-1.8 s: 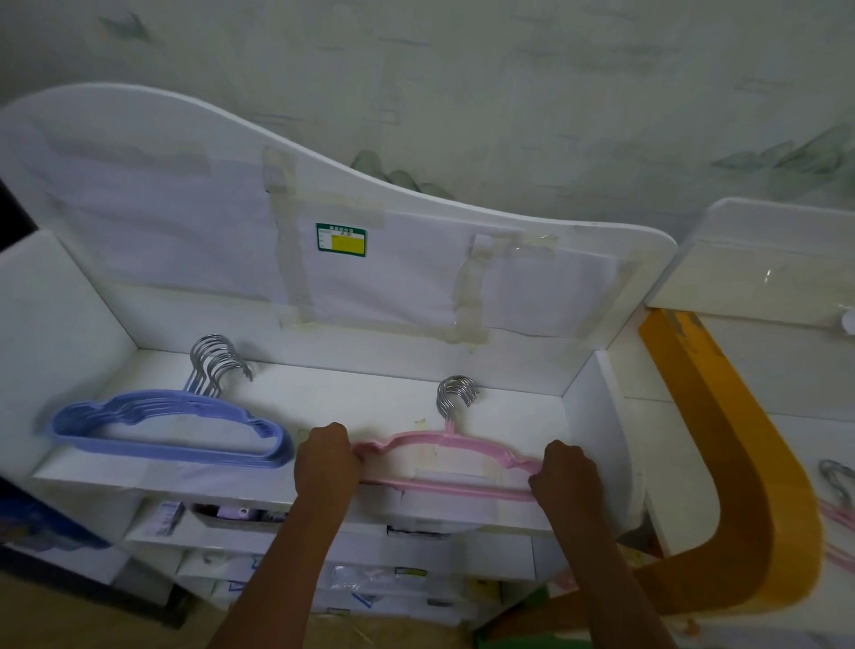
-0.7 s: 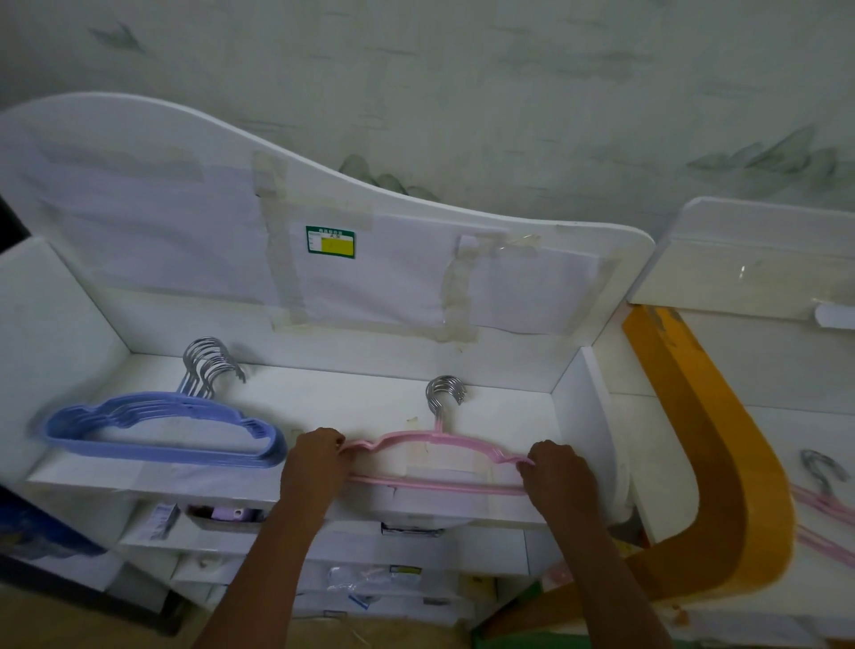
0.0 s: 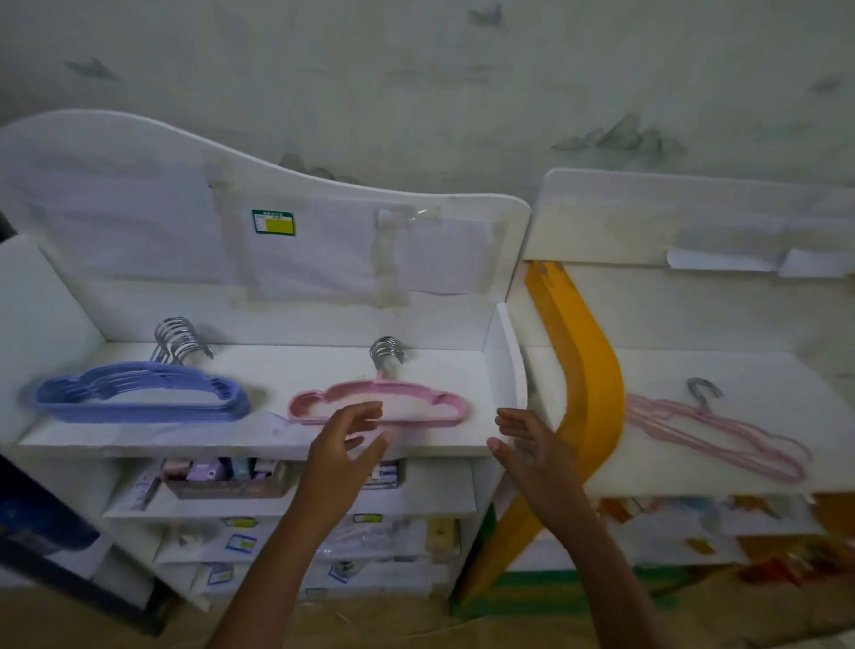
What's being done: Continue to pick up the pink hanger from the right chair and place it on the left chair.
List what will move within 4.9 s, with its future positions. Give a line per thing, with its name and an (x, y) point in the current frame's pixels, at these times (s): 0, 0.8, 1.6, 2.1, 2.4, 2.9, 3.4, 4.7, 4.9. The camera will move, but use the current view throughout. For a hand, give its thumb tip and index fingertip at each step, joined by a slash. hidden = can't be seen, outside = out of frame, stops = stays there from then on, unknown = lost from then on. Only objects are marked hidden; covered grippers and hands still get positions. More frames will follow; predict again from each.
pink hanger with metal hook: (708, 436) (708, 436) (708, 436) (708, 436) (708, 436) (702, 434) (705, 431) (733, 394) (732, 393)
left hand: (384, 438)/(380, 408) (695, 571)/(685, 514) (702, 438)/(699, 411) (650, 423)/(644, 409) (637, 411)/(628, 402) (646, 412)/(640, 411) (650, 407)/(651, 406) (673, 393)/(672, 392) (673, 396)/(671, 395)
right hand: (490, 440)/(498, 412) (838, 634)/outside (822, 490)/(835, 467) (790, 459)/(794, 439) (798, 446)/(802, 429) (786, 432)/(789, 414) (802, 449)/(806, 432) (810, 463)/(811, 461) (810, 468)/(809, 464)

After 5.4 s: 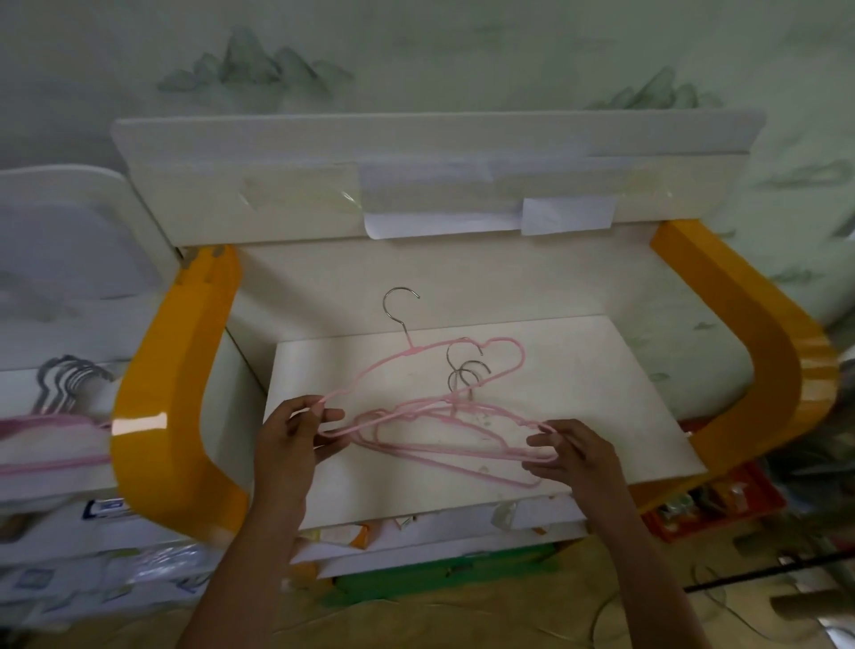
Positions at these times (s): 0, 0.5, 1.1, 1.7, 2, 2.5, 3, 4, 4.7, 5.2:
pink hanger with metal hook: (421, 381) (408, 392) (87, 614) outside outside outside outside outside outside (32, 441)
pink hanger with metal hook: (457, 432) (446, 442) (230, 609) outside outside outside outside (18, 444) hidden hidden
left hand: (317, 410)/(326, 407) (278, 424)/(292, 417) outside outside outside outside outside outside outside outside
right hand: (550, 439)/(541, 433) (567, 445)/(549, 438) (392, 583)/(377, 569) outside outside (26, 445)/(8, 447) (80, 428)/(67, 427) (111, 425)/(112, 424) (85, 412)/(94, 399) (91, 435)/(90, 422)

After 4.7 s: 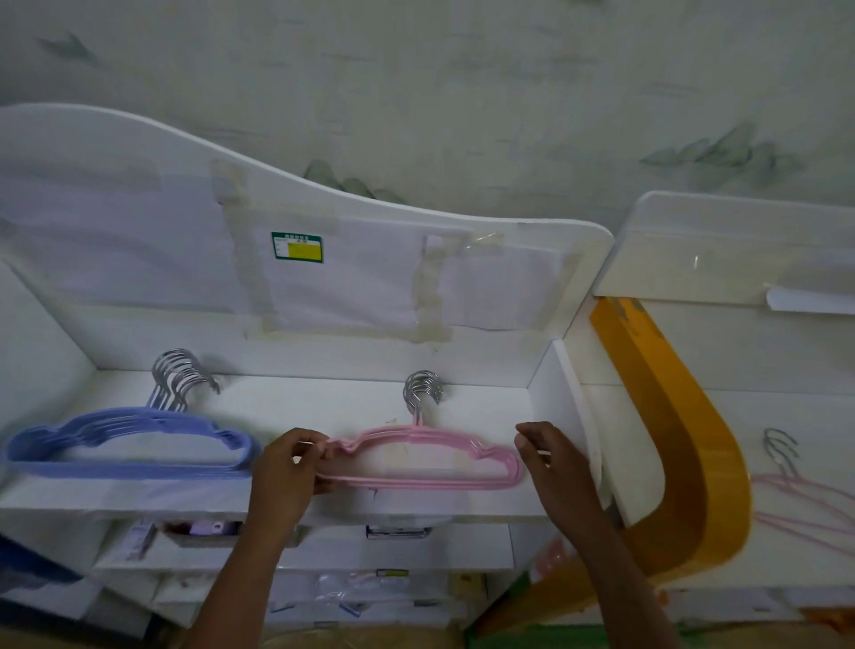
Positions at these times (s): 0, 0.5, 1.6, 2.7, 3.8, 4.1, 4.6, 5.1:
left hand: (318, 447)/(326, 450) (329, 457)/(334, 442) (345, 441)/(353, 442) (367, 428)/(373, 417) (316, 448)/(320, 458) (308, 444)/(314, 450) (304, 453)/(310, 456) (317, 448)/(311, 454)
right hand: (520, 441)/(516, 428) (493, 460)/(487, 447) (471, 449)/(485, 458) (454, 438)/(447, 425) (506, 463)/(505, 455) (504, 457)/(506, 452) (506, 451)/(512, 452) (507, 460)/(515, 452)

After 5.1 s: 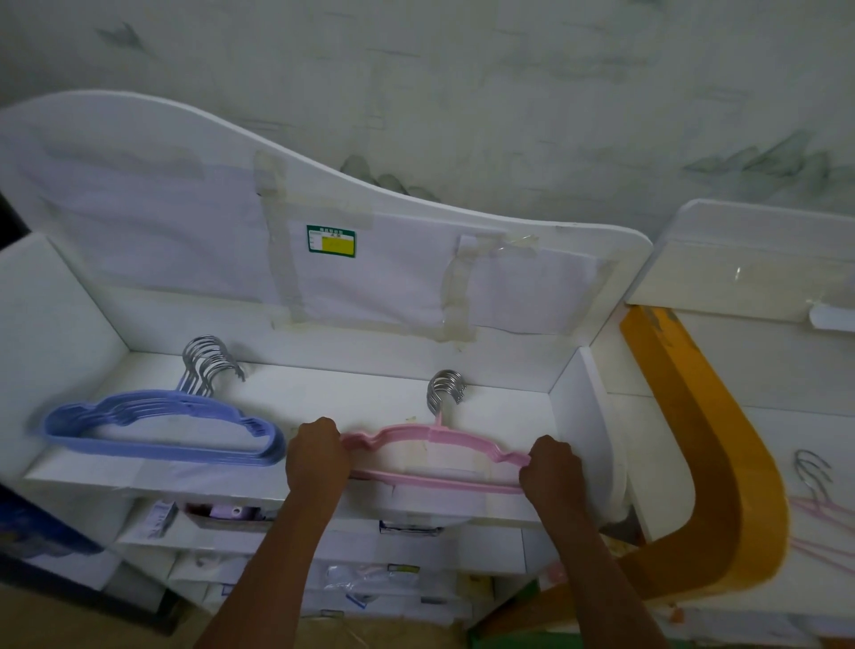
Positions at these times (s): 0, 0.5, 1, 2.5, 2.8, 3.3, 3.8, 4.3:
left hand: (339, 442)/(333, 446) (343, 442)/(340, 446) (344, 441)/(339, 446) outside outside outside (751, 522)/(731, 482) (757, 530)/(761, 504)
right hand: (528, 465)/(535, 457) (529, 462)/(526, 455) (522, 458)/(526, 454) outside outside outside outside outside

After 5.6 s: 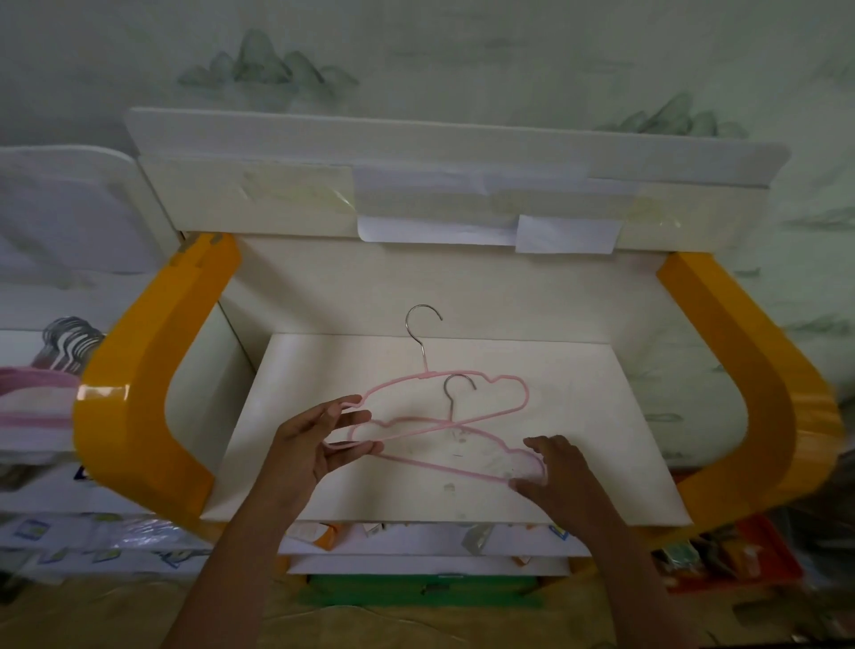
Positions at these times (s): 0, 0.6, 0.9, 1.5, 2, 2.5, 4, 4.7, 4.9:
pink hanger with metal hook: (430, 405) (411, 375) (397, 392) (85, 600) outside outside outside outside outside
pink hanger with metal hook: (450, 452) (452, 446) (447, 449) (267, 565) outside outside (32, 395) (50, 395) hidden
left hand: (334, 406)/(357, 405) (321, 400)/(345, 388) (290, 410)/(318, 399) outside outside outside outside outside outside
right hand: (510, 481)/(524, 443) (524, 491)/(529, 458) (550, 454)/(535, 445) (385, 562)/(366, 557) outside outside (77, 382)/(67, 381) (93, 382)/(87, 379) (69, 364)/(72, 359)

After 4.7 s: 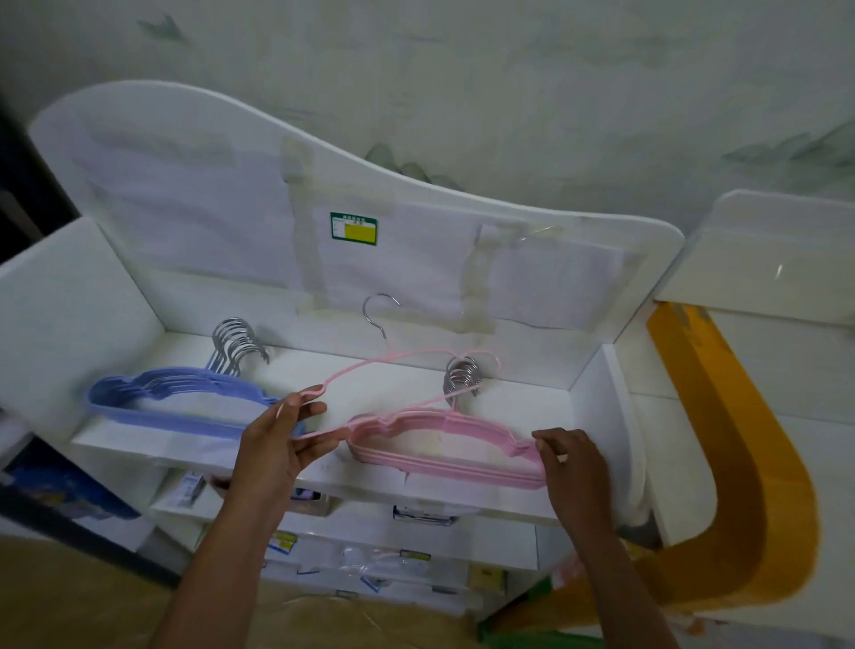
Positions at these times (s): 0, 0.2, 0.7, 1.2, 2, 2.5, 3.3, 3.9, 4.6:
pink hanger with metal hook: (398, 388) (418, 402) (457, 431) (452, 440) hidden hidden hidden hidden hidden
left hand: (298, 398)/(321, 393) (320, 393)/(343, 394) (368, 406)/(385, 412) (373, 433)/(389, 420) (384, 421)/(391, 418) (388, 423)/(393, 423) (393, 414)/(404, 415) (391, 418)/(396, 415) (361, 430)/(358, 430)
right hand: (546, 444)/(535, 439) (550, 428)/(544, 422) (556, 434)/(555, 421) (531, 450)/(532, 428) (509, 451)/(516, 448) (499, 439)/(507, 443) (514, 440)/(502, 434) (525, 457)/(524, 448) (547, 460)/(555, 452)

